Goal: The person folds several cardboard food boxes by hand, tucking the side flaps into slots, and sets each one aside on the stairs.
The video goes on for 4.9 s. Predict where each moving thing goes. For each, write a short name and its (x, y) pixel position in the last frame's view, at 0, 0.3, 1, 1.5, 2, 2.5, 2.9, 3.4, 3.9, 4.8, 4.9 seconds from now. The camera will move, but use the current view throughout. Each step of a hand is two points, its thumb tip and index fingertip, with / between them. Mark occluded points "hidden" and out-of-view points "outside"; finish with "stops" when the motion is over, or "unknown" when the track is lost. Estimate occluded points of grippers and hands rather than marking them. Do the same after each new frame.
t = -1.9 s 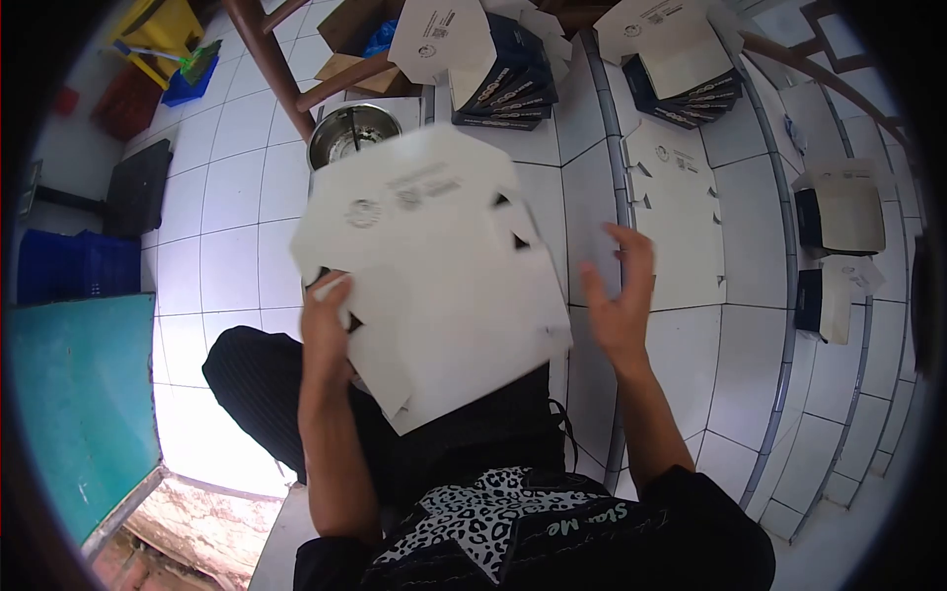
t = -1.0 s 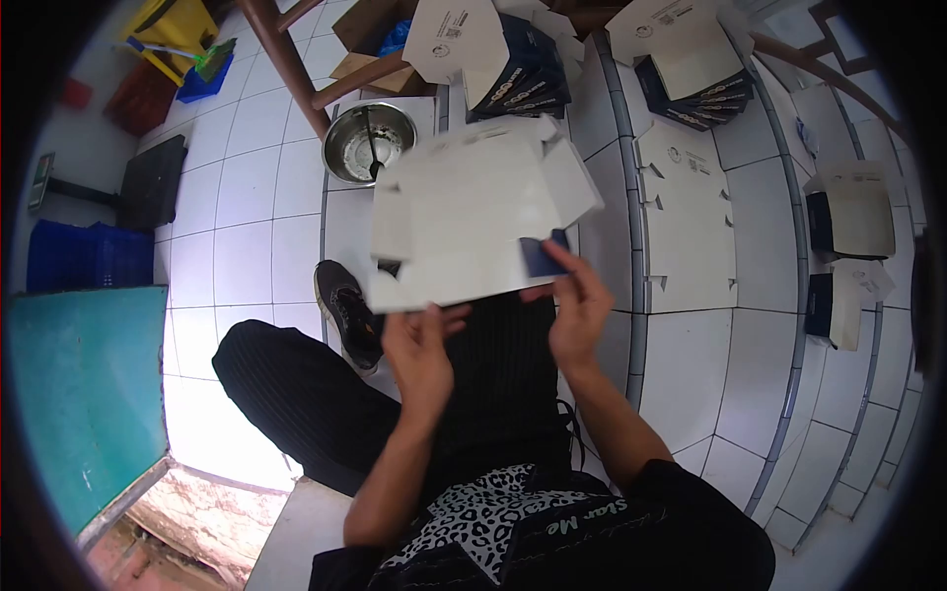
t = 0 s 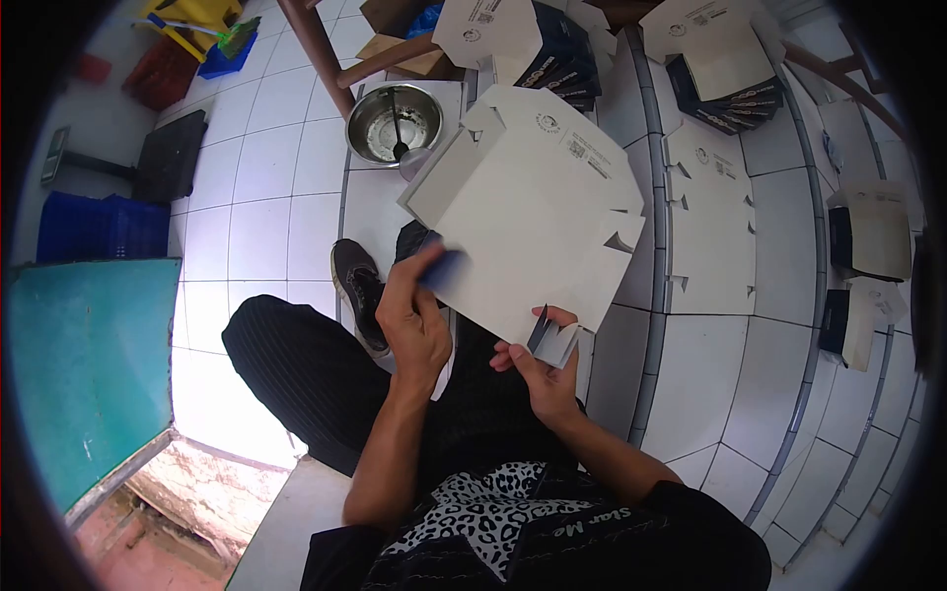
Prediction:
stack of flat white box blanks: (525, 214) (509, 270) (494, 272) (538, 263) (520, 269) (523, 303) (509, 306) (564, 311) (552, 330) (726, 244) (715, 241)
left hand: (419, 282)/(430, 254) (414, 246)/(407, 231) (420, 276)/(427, 263) (493, 244)/(451, 235) (474, 244)/(426, 244) (444, 231)/(426, 238) (433, 272)/(431, 264) (592, 291)/(548, 223) (495, 275)/(502, 234) (631, 306)/(622, 281) (617, 293)/(611, 270)
right hand: (511, 352)/(531, 317) (472, 446)/(460, 371) (448, 295)/(435, 232) (509, 262)/(498, 232) (530, 252)/(519, 211) (509, 338)/(493, 312) (538, 331)/(529, 300) (517, 347)/(513, 305) (569, 318)/(610, 272) (708, 311)/(723, 247) (685, 329)/(702, 259)

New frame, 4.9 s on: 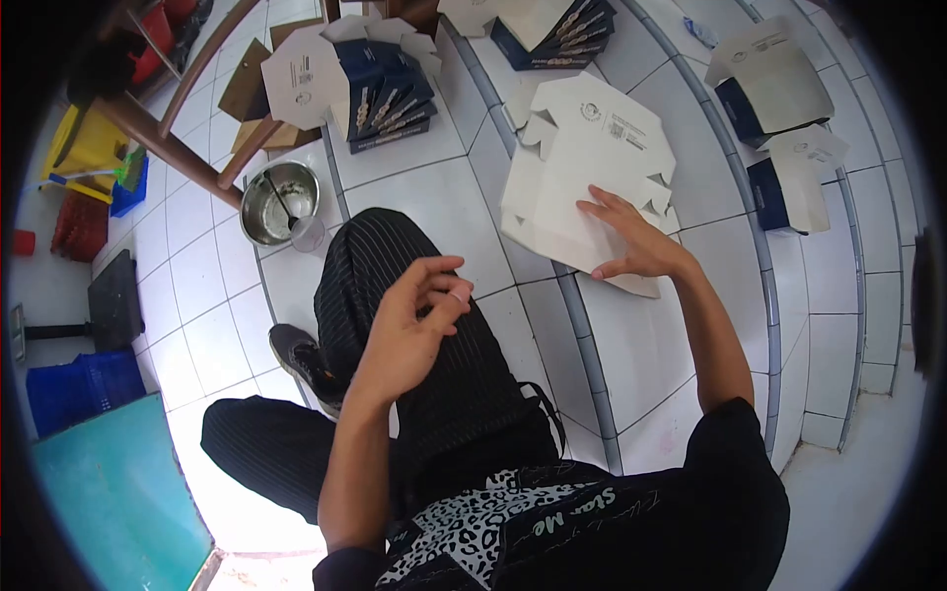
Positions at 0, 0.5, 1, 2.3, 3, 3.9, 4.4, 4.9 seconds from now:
stack of flat white box blanks: (589, 180) (465, 227) stops
navy and orange cardboard food box: hidden (584, 171) (461, 207) (85, 350) (94, 488) (161, 525) (132, 517) (153, 546)
left hand: (464, 288)/(463, 266) (450, 273)/(455, 256) (410, 262)/(391, 240) (145, 467)/(127, 464) (123, 542)/(114, 532) (169, 583)/(162, 564) (185, 524)/(167, 513) (140, 526)/(135, 510)
right hand: (595, 280)/(586, 203) (613, 231)/(606, 206) (485, 359)/(470, 315) (129, 448)/(113, 438) (155, 525)/(146, 533) (125, 469)/(127, 455) (120, 485)/(119, 478) (139, 534)/(126, 528)

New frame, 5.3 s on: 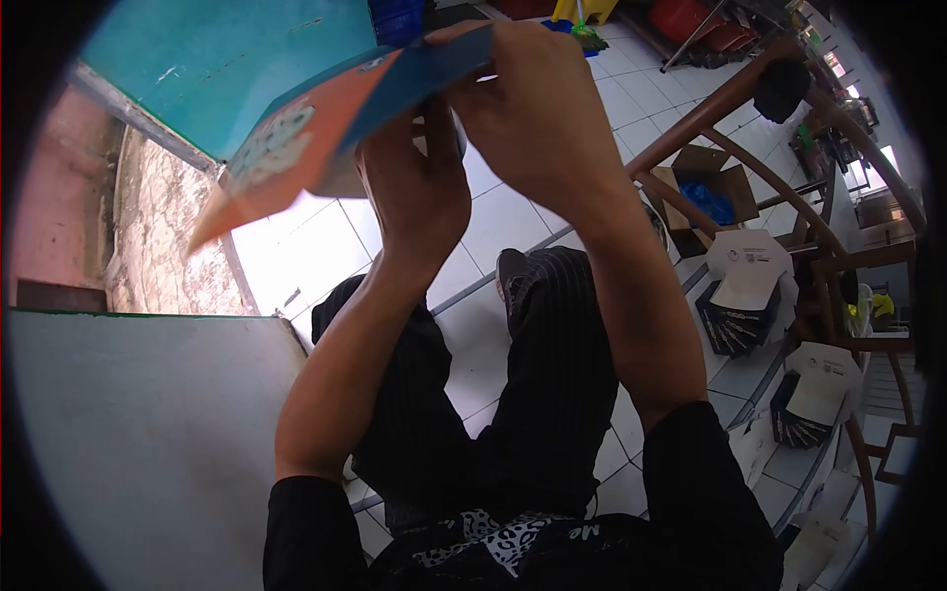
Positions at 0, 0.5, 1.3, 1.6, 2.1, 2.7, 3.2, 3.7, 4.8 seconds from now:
navy and orange cardboard food box: (363, 118) (381, 122) (381, 108) (378, 90) (403, 91) (391, 91) (404, 127) (487, 127) (807, 439)
left hand: (443, 106)/(435, 94) (431, 87)/(441, 89) (371, 93)/(382, 68) (410, 91)/(408, 62) (429, 101)/(429, 71) (430, 102)/(441, 79) (468, 122)/(473, 91) (560, 211)/(587, 125) (744, 445)/(799, 380)
right hand: (435, 76)/(437, 55) (433, 93)/(440, 71) (519, 129)/(525, 114) (484, 149)/(467, 102) (480, 149)/(474, 124) (474, 156)/(466, 121) (482, 116)/(494, 98) (589, 143)/(609, 116) (792, 481)/(795, 448)

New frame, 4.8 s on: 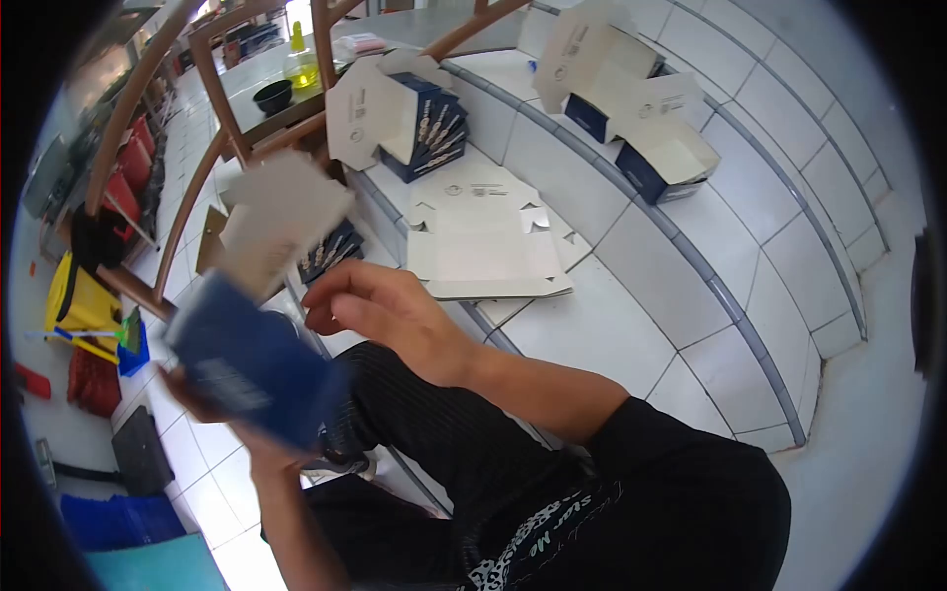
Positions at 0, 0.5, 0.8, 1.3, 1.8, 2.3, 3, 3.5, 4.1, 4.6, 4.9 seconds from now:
navy and orange cardboard food box: (263, 325) (718, 120) (672, 124) (590, 79) stops
navy and orange cardboard food box: (485, 233) (485, 233) (485, 233) (457, 235) (451, 215) (401, 336) (347, 298) (356, 333) (338, 334) (345, 329) (359, 348)
left hand: (309, 400)/(218, 356) (335, 335)/(247, 298) (304, 337)/(227, 305) (282, 338)/(219, 305) (290, 340)/(254, 308) (369, 356)/(376, 324) (346, 367)/(337, 352) (316, 408)/(304, 349) (316, 369)/(292, 331) (316, 361)/(306, 354) (336, 363)/(309, 347)
right hand: (324, 328)/(301, 310) (668, 129)/(672, 117) (633, 162)/(645, 153) (476, 295)/(472, 262) (502, 224)/(499, 224) (417, 330)/(408, 324) (370, 318)/(363, 315) (374, 383)/(360, 371) (350, 368)/(342, 364) (341, 365)/(330, 349) (358, 359)/(347, 344)

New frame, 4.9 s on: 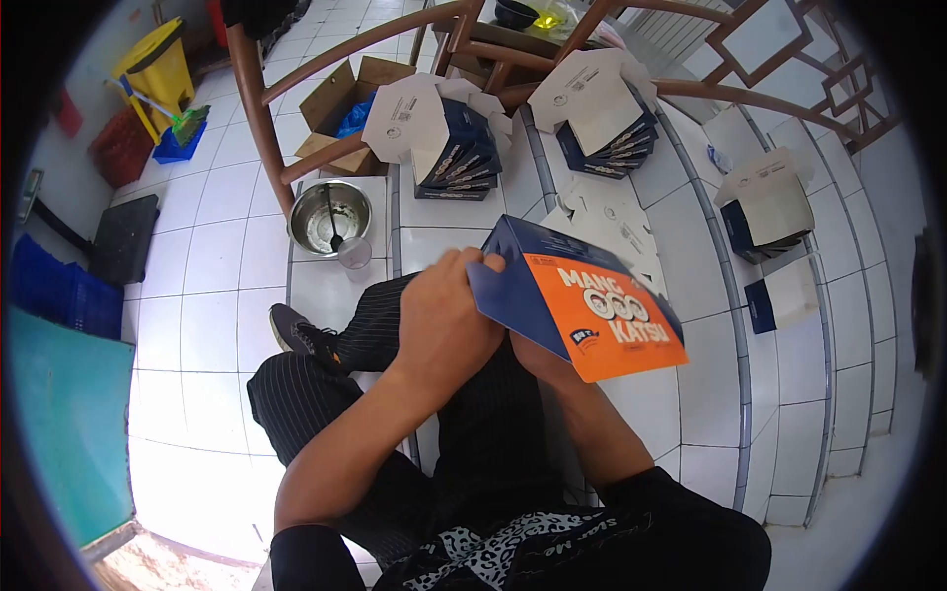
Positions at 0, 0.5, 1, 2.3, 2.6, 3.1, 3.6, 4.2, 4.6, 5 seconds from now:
navy and orange cardboard food box: (570, 295) (499, 249) (455, 267) (409, 260) (419, 257) (420, 255) (429, 262) (592, 211) (582, 287) (740, 254)
left hand: (501, 289)/(490, 257) (411, 224)/(406, 226) (508, 352)/(496, 320) (454, 234)/(466, 224) (443, 229)/(444, 210) (460, 240)/(459, 214) (485, 276)/(480, 239) (531, 305)/(428, 187) (547, 360)/(546, 240) (557, 342)/(576, 269)
right hand: (509, 297)/(511, 277) (578, 247)/(600, 223) (523, 295)/(514, 279) (511, 295)/(518, 270) (523, 275)/(528, 252) (525, 281)/(514, 261) (500, 273)/(512, 261) (565, 239)/(536, 222) (550, 280)/(521, 261) (685, 315)/(692, 277)

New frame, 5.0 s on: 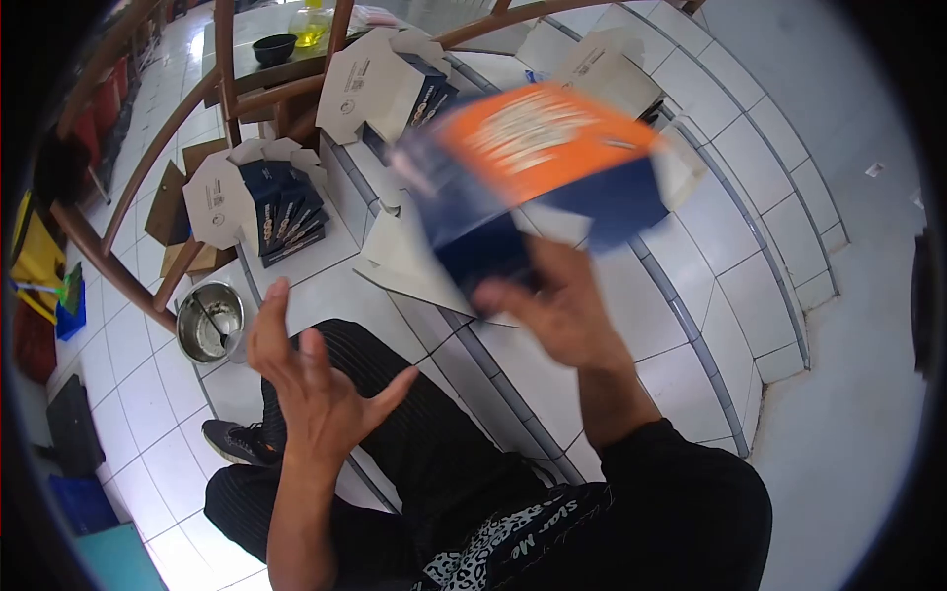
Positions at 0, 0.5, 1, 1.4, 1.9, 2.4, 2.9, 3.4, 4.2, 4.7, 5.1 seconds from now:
navy and orange cardboard food box: (525, 177) (673, 161) (666, 168) stops
navy and orange cardboard food box: hidden (455, 241) (455, 241) (446, 238) (435, 235) (333, 252) (325, 393) (372, 307) (320, 310) (265, 379) (239, 404)
left hand: (394, 364)/(302, 322) (328, 344)/(262, 289) (313, 338)/(258, 279) (305, 346)/(254, 283) (308, 345)/(276, 285) (329, 338)/(301, 289) (329, 362)/(338, 342) (372, 374)/(372, 338) (343, 350)/(326, 325) (352, 364)/(348, 311) (395, 390)/(312, 339)
right hand: (496, 279)/(493, 229) (647, 177)/(649, 172) (593, 197)/(607, 182) (441, 323)/(441, 278) (464, 281)/(462, 275) (437, 365)/(406, 322) (407, 343)/(395, 318) (399, 329)/(395, 307) (367, 338)/(363, 308) (381, 333)/(360, 304) (405, 313)/(387, 277)

